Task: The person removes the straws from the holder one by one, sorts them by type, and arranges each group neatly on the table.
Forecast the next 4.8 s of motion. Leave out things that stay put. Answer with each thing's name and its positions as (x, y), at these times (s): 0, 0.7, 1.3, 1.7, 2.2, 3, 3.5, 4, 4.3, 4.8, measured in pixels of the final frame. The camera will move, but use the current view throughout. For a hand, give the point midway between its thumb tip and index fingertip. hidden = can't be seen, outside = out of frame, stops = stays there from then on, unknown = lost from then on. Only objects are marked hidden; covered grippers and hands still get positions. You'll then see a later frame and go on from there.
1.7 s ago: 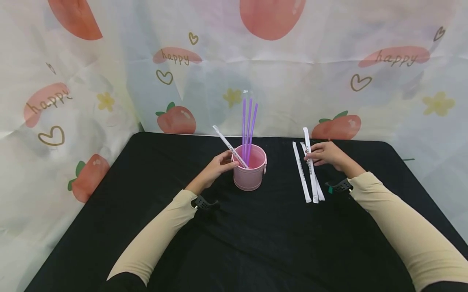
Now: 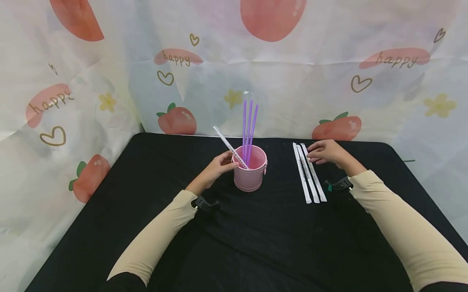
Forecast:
purple straw in clear wrapper: (252, 135) (252, 135) (252, 135) (252, 135) (252, 135) (259, 128) (266, 118) (278, 103) (292, 98) (323, 113)
right hand: (315, 153) (298, 136) (269, 138) (260, 141) (256, 142) (262, 130) (270, 118) (281, 105) (293, 102) (325, 113)

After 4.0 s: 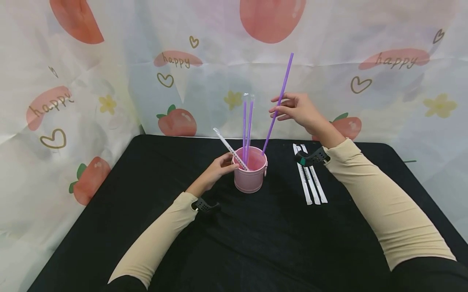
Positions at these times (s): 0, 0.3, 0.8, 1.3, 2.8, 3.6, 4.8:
purple straw in clear wrapper: (278, 104) (292, 99) (323, 114) (355, 138) (352, 176) stops
right hand: (280, 107) (293, 103) (325, 114) (355, 134) (360, 167) (364, 157) (313, 132)

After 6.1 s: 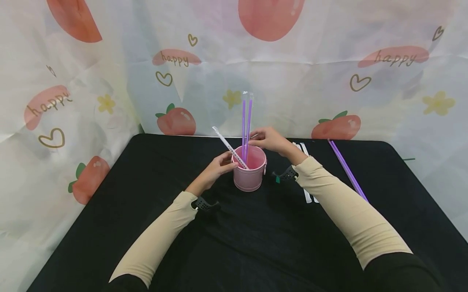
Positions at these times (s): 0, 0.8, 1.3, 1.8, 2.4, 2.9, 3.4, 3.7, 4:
purple straw in clear wrapper: (249, 131) (250, 130) (258, 123) (266, 110) (285, 95) (315, 107) (356, 129) (365, 141) (371, 158)
right hand: (256, 142) (254, 141) (262, 129) (270, 117) (288, 104) (319, 111) (357, 130) (367, 141) (373, 155)

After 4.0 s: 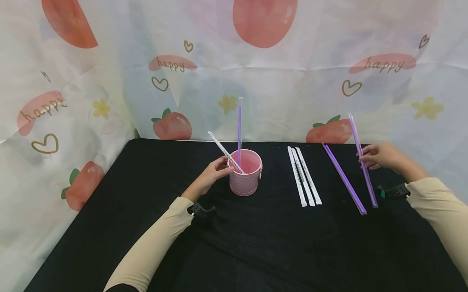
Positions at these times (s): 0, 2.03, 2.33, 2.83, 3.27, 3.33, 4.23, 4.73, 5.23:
purple straw in clear wrapper: (363, 161) (350, 178) stops

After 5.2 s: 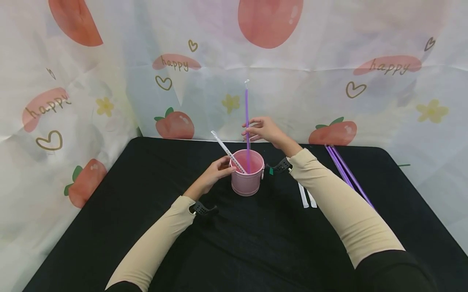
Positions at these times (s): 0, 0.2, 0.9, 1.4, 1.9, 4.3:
purple straw in clear wrapper: (248, 128) (251, 122) (266, 98) (288, 100) (328, 123) (362, 180)
right hand: (252, 129) (255, 122) (270, 99) (290, 99) (330, 116) (364, 165)

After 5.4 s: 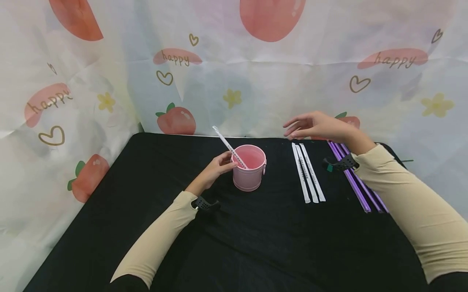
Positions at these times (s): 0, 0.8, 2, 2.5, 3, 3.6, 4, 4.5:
white paper-wrapped straw: (230, 148) (230, 148) (248, 135) (262, 111) (302, 109) (325, 153) (324, 166) (321, 170)
right hand: (295, 132) (242, 146) (254, 131) (269, 105) (308, 103) (330, 139) (327, 152) (323, 158)

